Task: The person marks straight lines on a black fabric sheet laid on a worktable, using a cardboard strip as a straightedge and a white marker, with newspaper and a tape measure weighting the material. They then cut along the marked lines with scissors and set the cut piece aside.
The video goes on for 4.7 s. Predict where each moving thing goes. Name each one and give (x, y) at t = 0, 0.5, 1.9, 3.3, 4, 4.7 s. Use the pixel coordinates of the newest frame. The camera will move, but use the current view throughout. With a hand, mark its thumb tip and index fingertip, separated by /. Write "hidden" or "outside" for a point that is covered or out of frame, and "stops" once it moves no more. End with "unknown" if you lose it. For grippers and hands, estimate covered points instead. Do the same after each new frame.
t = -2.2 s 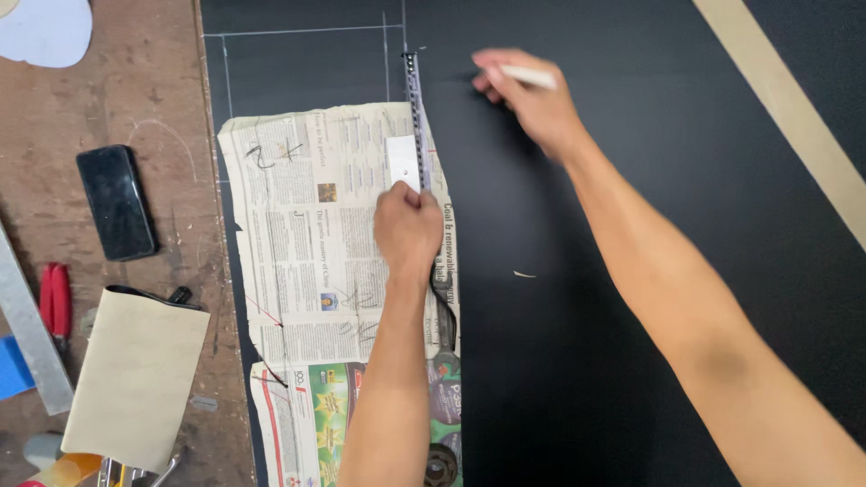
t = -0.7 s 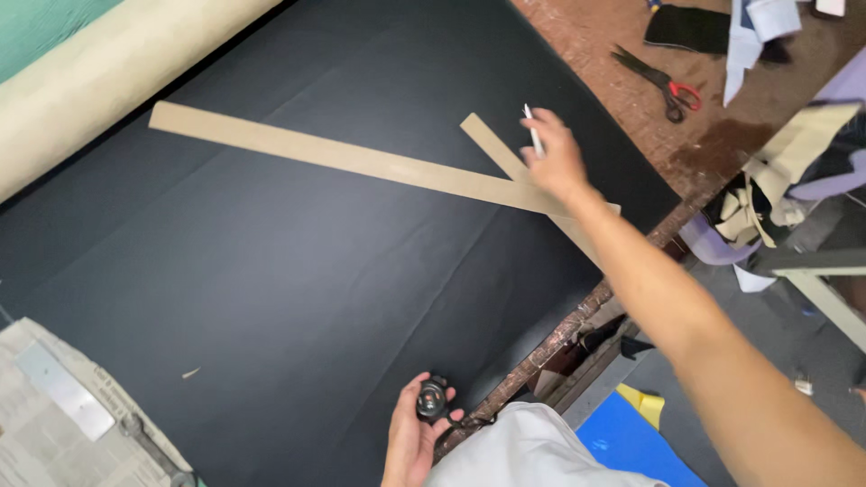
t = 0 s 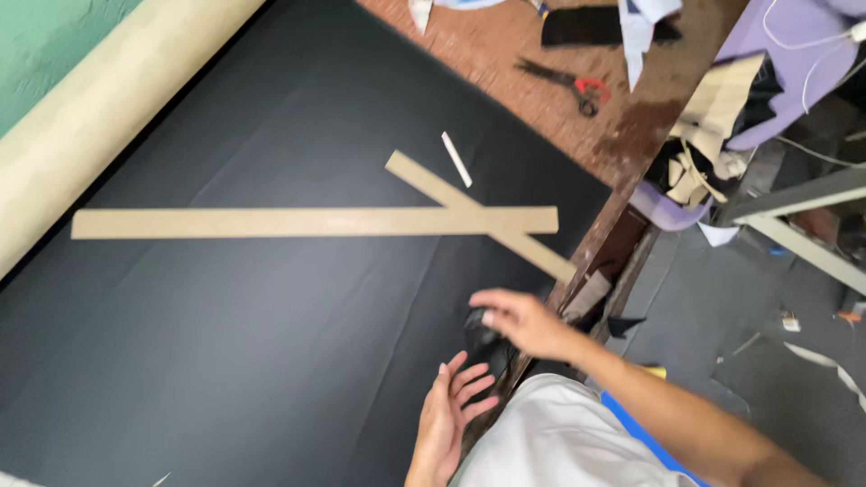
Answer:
black tape measure: (479, 329) (523, 137) (525, 132) (525, 132) (525, 132) hidden
left hand: (438, 368)/(463, 357) (485, 319)/(494, 313) (519, 200)/(501, 199) (585, 190)/(568, 191) (595, 326)/(582, 327) outside
right hand: (487, 317)/(475, 301) (523, 131)/(512, 121) outside (580, 105)/(574, 96) (566, 106)/(561, 74) (541, 150)/(533, 128)

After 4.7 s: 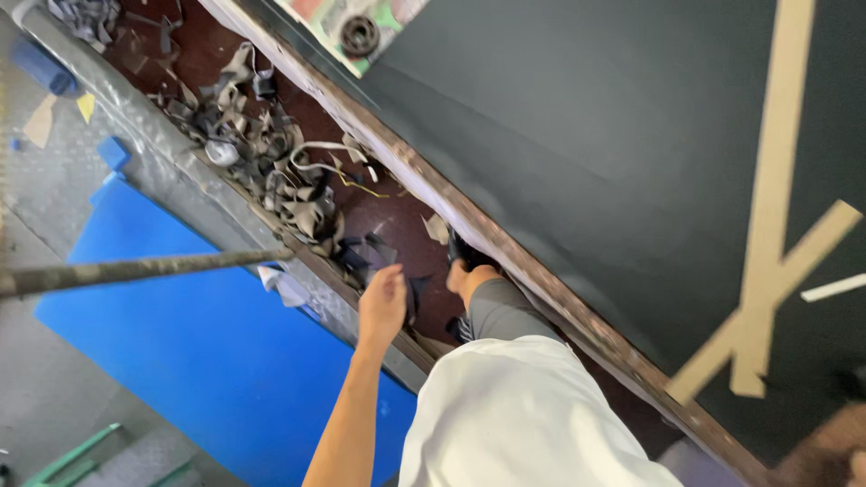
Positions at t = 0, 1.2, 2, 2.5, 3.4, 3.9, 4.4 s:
scissors with red and black handles: hidden (335, 218) (314, 209) (318, 204) (340, 182) (347, 173) (362, 156)
left hand: (399, 277)/(397, 266) (348, 91)/(379, 67) (343, 101)/(374, 70) stops
right hand: (808, 402)/(831, 399) (286, 199)/(302, 209) (264, 172)/(293, 186) (267, 166)/(290, 184) (287, 140)/(309, 160) (297, 132)/(316, 151) (314, 114)/(334, 132)

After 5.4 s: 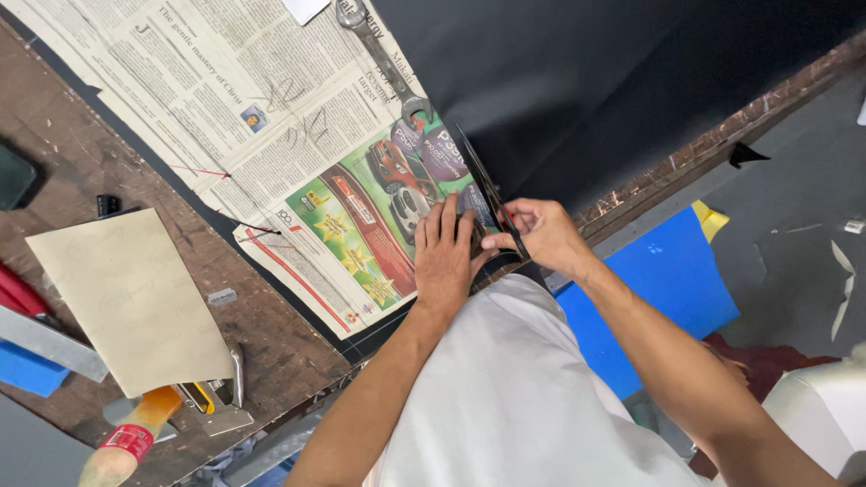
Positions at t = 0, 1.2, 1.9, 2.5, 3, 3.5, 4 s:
scissors with red and black handles: (492, 196) (480, 172) (457, 128) (435, 91) (424, 67) (410, 44) (399, 27)
left hand: (492, 252)/(469, 210) (427, 162)/(400, 69) (427, 164)/(397, 71) (422, 161)/(396, 71) (426, 162)/(395, 71) (426, 162)/(394, 68) outside
right hand: (486, 243)/(494, 224) (472, 219)/(477, 202) (448, 181)/(456, 165) (424, 145)/(433, 132) (415, 123)/(427, 111) (401, 96)/(411, 85) (394, 86)/(407, 76)

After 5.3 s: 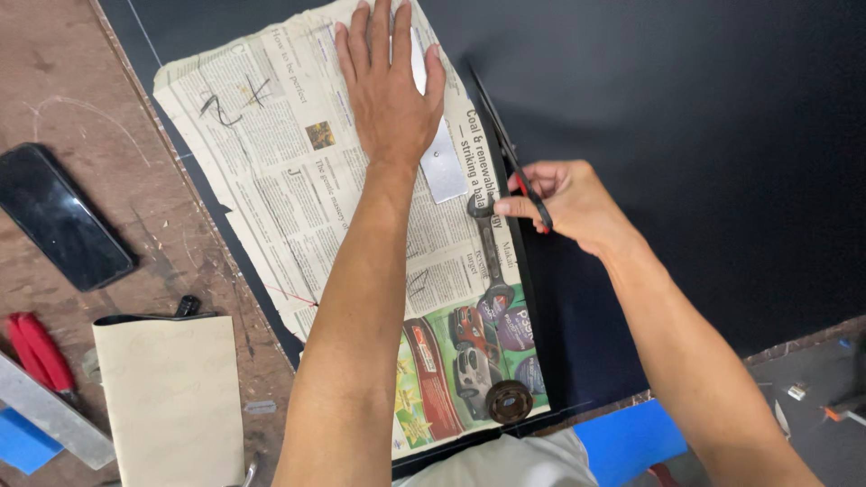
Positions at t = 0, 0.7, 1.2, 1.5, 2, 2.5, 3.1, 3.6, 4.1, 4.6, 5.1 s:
scissors with red and black handles: (510, 152) (506, 133) (493, 116) (480, 94) (465, 74) (454, 53) (436, 25) (435, 23) outside outside outside
left hand: (431, 47)/(403, 6) (433, 47)/outside (434, 48)/outside (431, 49)/outside (425, 48)/outside (423, 56)/outside (432, 53)/outside stops
right hand: (498, 208)/(509, 194) (496, 189)/(507, 174) (480, 170)/(496, 156) (467, 151)/(482, 138) (446, 124)/(461, 116) (429, 99)/(450, 97) (410, 67)/(434, 71) (412, 64)/(433, 71) outside/(513, 6) outside outside

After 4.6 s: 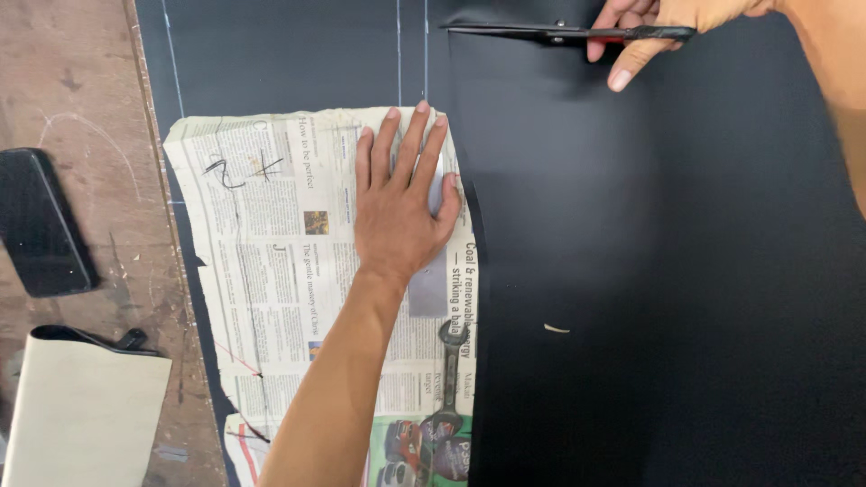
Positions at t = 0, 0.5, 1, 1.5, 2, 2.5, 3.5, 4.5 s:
scissors with red and black handles: (568, 32) (565, 30) (567, 31) (566, 31) (562, 30) (557, 31) outside outside
left hand: (449, 181)/(443, 119) (448, 181)/(442, 120) (447, 180)/(443, 120) (448, 178)/(443, 119) (448, 178)/(443, 119) (447, 179)/(442, 120) (408, 296)/(404, 287) outside
right hand: (595, 97)/(591, 76) (582, 94)/(580, 72) (580, 95)/(578, 75) (581, 96)/(580, 75) (580, 98)/(580, 76) (587, 91)/(589, 68) outside outside

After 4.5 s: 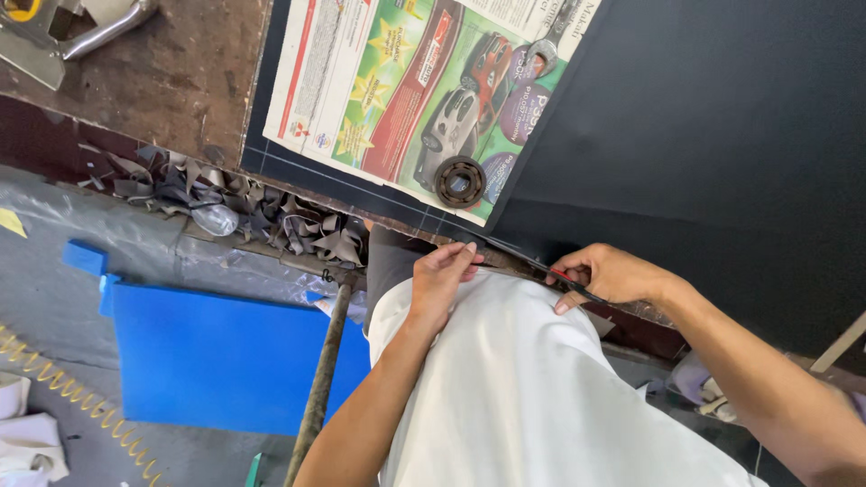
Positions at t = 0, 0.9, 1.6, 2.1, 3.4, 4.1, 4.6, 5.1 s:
scissors with red and black handles: (544, 268) (542, 262) (534, 259) (514, 249) (460, 229) (429, 218) (399, 205) (375, 195)
right hand: (556, 315)/(550, 287) (558, 310)/(559, 285) (544, 306)/(548, 279) (525, 297)/(532, 270) (469, 275)/(479, 252) (440, 263)/(449, 242) (408, 251)/(421, 229) (386, 241)/(399, 221)

